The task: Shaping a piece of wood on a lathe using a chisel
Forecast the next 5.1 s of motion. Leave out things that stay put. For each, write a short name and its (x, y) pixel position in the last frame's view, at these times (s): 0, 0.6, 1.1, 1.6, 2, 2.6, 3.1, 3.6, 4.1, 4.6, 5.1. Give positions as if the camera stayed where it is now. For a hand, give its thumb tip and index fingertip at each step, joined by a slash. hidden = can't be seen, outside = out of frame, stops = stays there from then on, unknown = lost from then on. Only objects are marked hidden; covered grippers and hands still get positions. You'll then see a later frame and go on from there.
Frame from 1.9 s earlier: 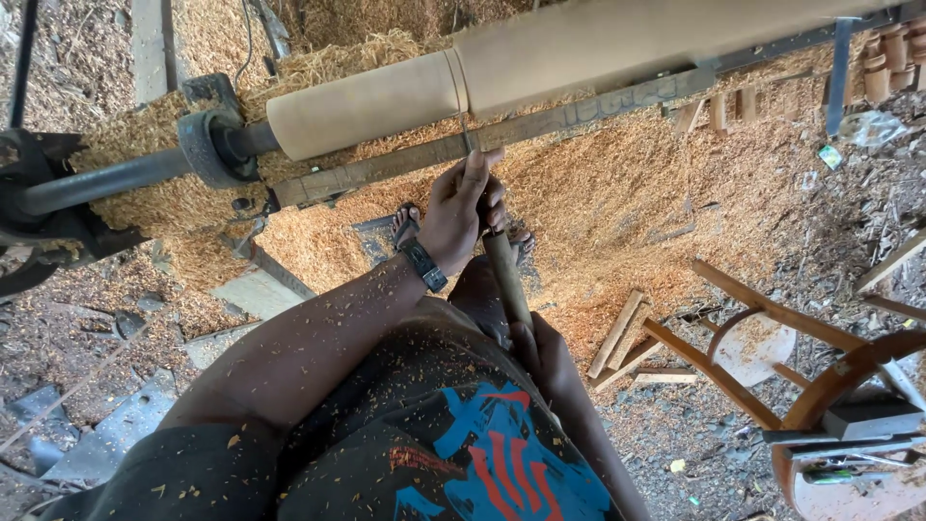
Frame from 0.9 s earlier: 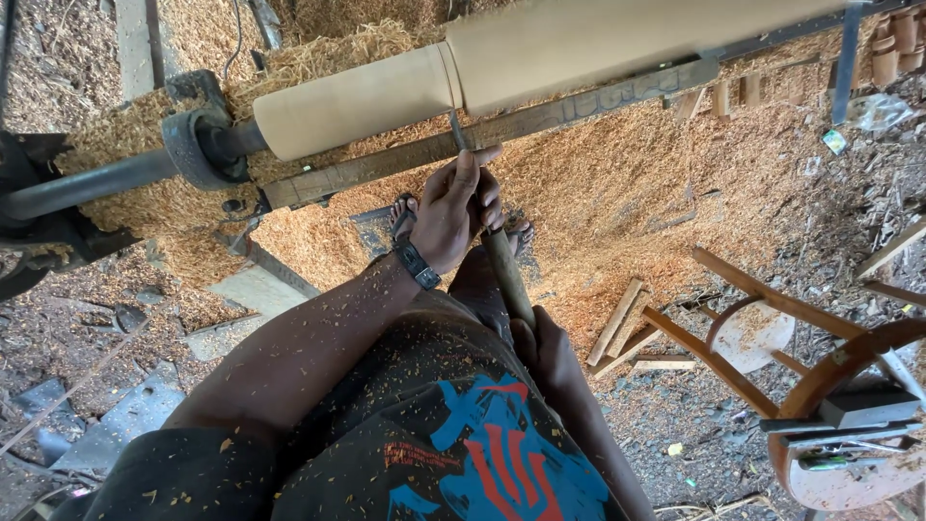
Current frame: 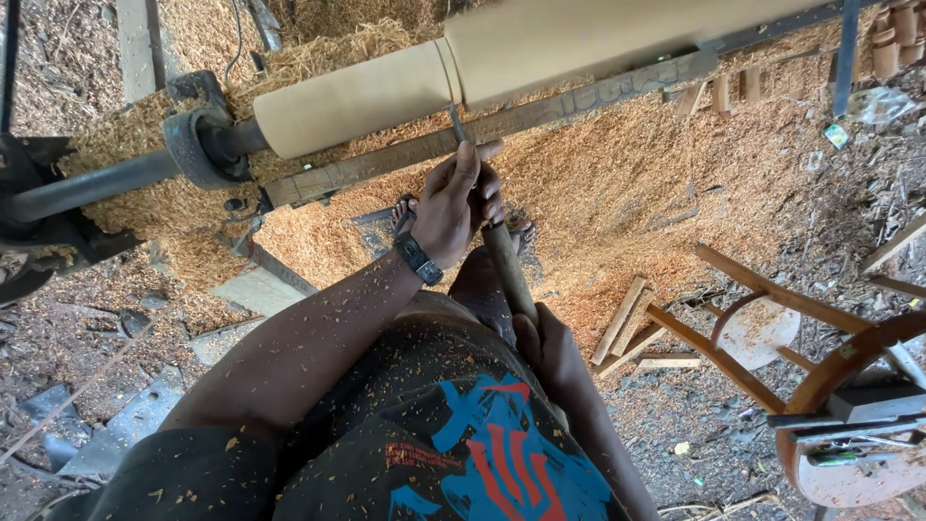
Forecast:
narrow chisel with wooden handle: (501, 253) (493, 255) (478, 270) (474, 262) (474, 261) (481, 261) (478, 261) (472, 260) (471, 257) (479, 257) (484, 258)
left hand: (464, 148)/(500, 141) (480, 144)/(502, 147) (454, 161)/(477, 149) (449, 158)/(480, 147) (449, 158)/(481, 146) (441, 158)/(481, 145) (445, 156)/(480, 145) (458, 158)/(486, 151) (455, 151)/(463, 183) (456, 152)/(485, 147) (446, 156)/(481, 143)
right hand: (519, 316)/(522, 326) (513, 319)/(497, 351) (496, 340)/(484, 363) (492, 334)/(483, 357) (492, 328)/(481, 349) (495, 323)/(505, 331) (493, 326)/(495, 338) (488, 328)/(478, 357) (489, 332)/(481, 363) (497, 326)/(488, 348) (505, 319)/(508, 330)

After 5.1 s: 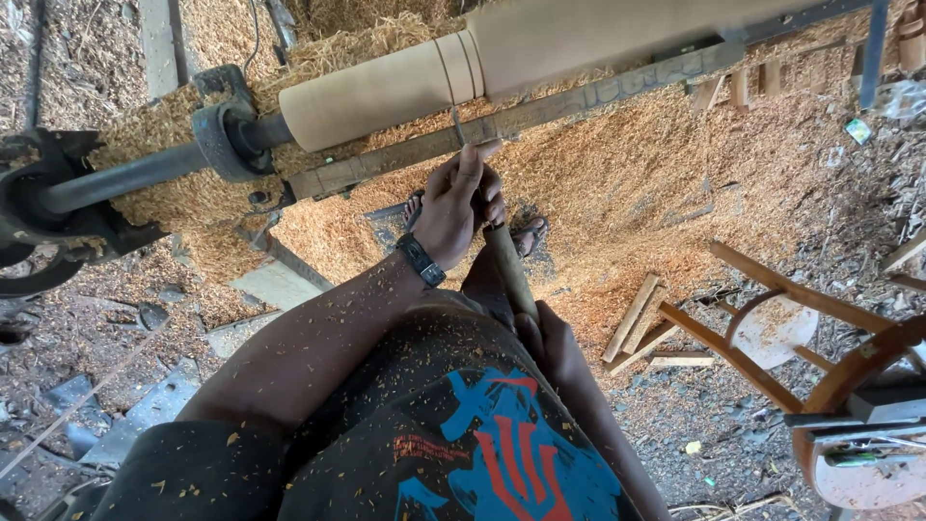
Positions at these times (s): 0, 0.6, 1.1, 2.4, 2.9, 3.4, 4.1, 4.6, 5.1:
narrow chisel with wooden handle: (502, 253) (502, 252) (500, 252) (483, 261) stops
right hand: (522, 314)/(524, 325) (519, 315)/(524, 327) (515, 315)/(516, 331) (496, 325)/(491, 349) (493, 325)/(480, 352) (488, 326)/(475, 351) (499, 323)/(505, 331) (499, 326)/(509, 335) (492, 324)/(489, 341)

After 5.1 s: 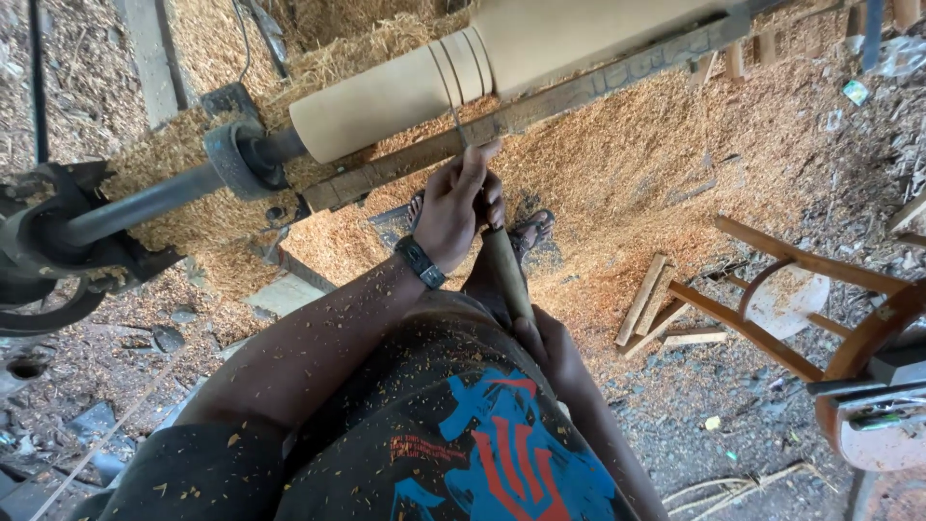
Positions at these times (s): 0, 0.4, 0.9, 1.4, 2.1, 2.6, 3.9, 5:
narrow chisel with wooden handle: (501, 256) (498, 256) (500, 254) (498, 254) (496, 256) (504, 257) (439, 294) (425, 291)
left hand: (470, 151)/(501, 143) (482, 155)/(502, 150) (486, 150)/(500, 148) (481, 148)/(504, 157) (485, 147)/(506, 156) (487, 140)/(506, 167) (407, 212)/(418, 178) (390, 195)/(422, 176)
right hand: (515, 319)/(513, 336) (517, 322)/(510, 350) (516, 320)/(505, 346) (520, 320)/(509, 348) (510, 321)/(498, 345) (517, 318)/(508, 342) (468, 360)/(472, 379) (442, 354)/(450, 373)

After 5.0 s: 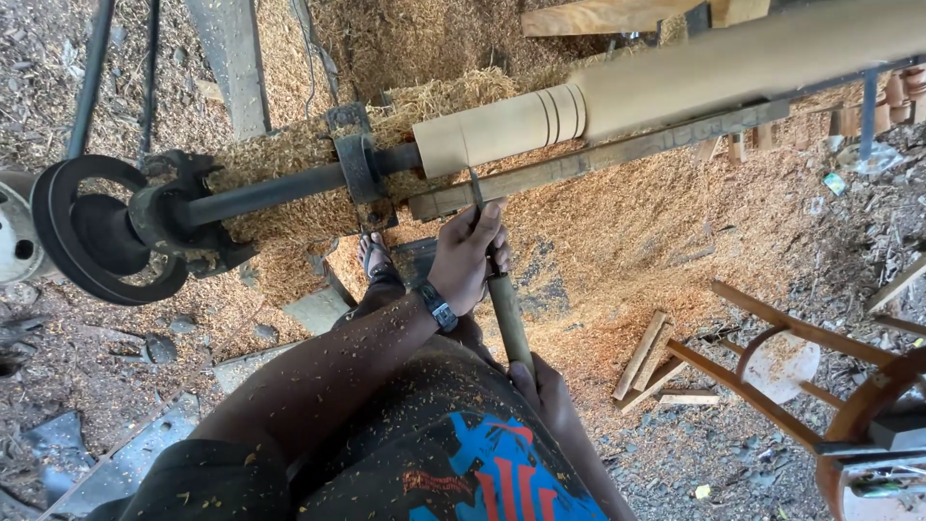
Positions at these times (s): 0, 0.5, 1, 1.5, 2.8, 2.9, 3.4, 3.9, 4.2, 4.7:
right hand: (511, 363)/(509, 386) (508, 361)/(503, 384) (508, 362)/(492, 381) (511, 360)/(518, 367) (502, 366)/(496, 372) (502, 366)/(494, 379) (503, 363)/(496, 386) stops

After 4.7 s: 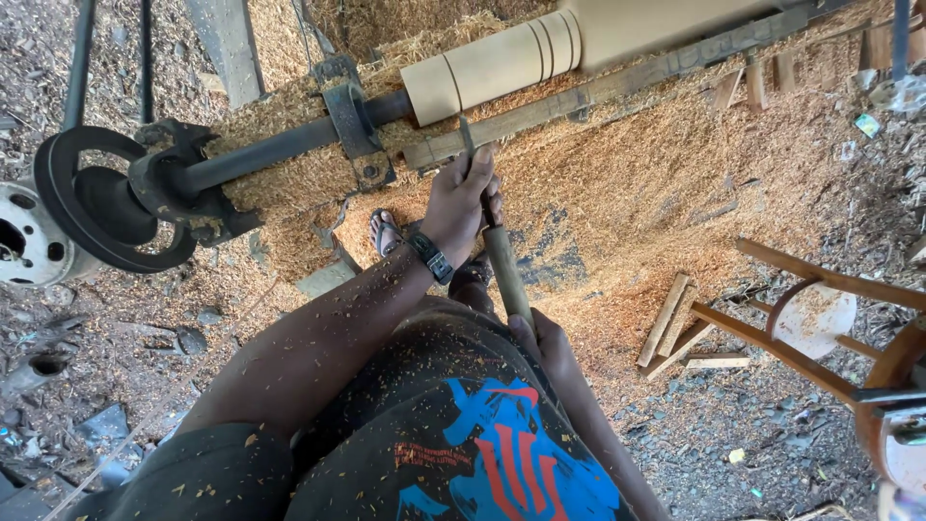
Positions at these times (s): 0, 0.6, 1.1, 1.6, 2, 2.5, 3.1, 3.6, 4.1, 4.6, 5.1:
left hand: (486, 150)/(501, 157) (480, 146)/(493, 150) (473, 151)/(492, 150) (469, 148)/(492, 146) (475, 148)/(492, 148) (482, 148)/(495, 151) (479, 143)/(494, 149) (469, 152)/(494, 145) (466, 151)/(495, 146) (476, 145)/(495, 146) (478, 143)/(494, 150)
right hand: (508, 320)/(507, 338) (506, 315)/(503, 334) (508, 316)/(518, 328) (508, 313)/(523, 324) (507, 315)/(510, 324) (503, 314)/(496, 336) (504, 314)/(500, 332) (510, 312)/(525, 320) (503, 315)/(519, 322) (502, 313)/(502, 323) (493, 314)/(486, 334)

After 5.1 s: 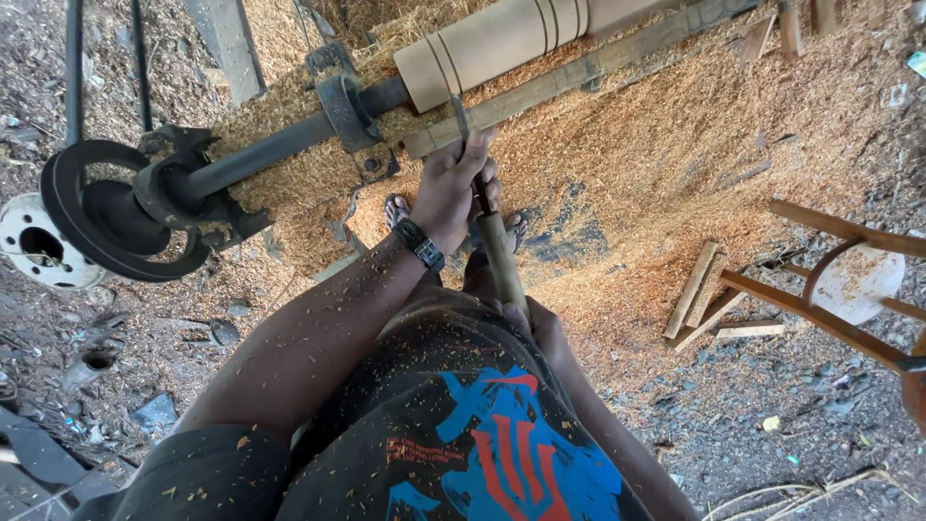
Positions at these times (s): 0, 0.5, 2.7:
narrow chisel with wooden handle: (496, 240) (597, 266) hidden
left hand: (479, 131)/(497, 136) (475, 130)/(471, 78) (548, 186)/(527, 179)
right hand: (505, 305)/(499, 326) (574, 335)/(589, 347) unknown

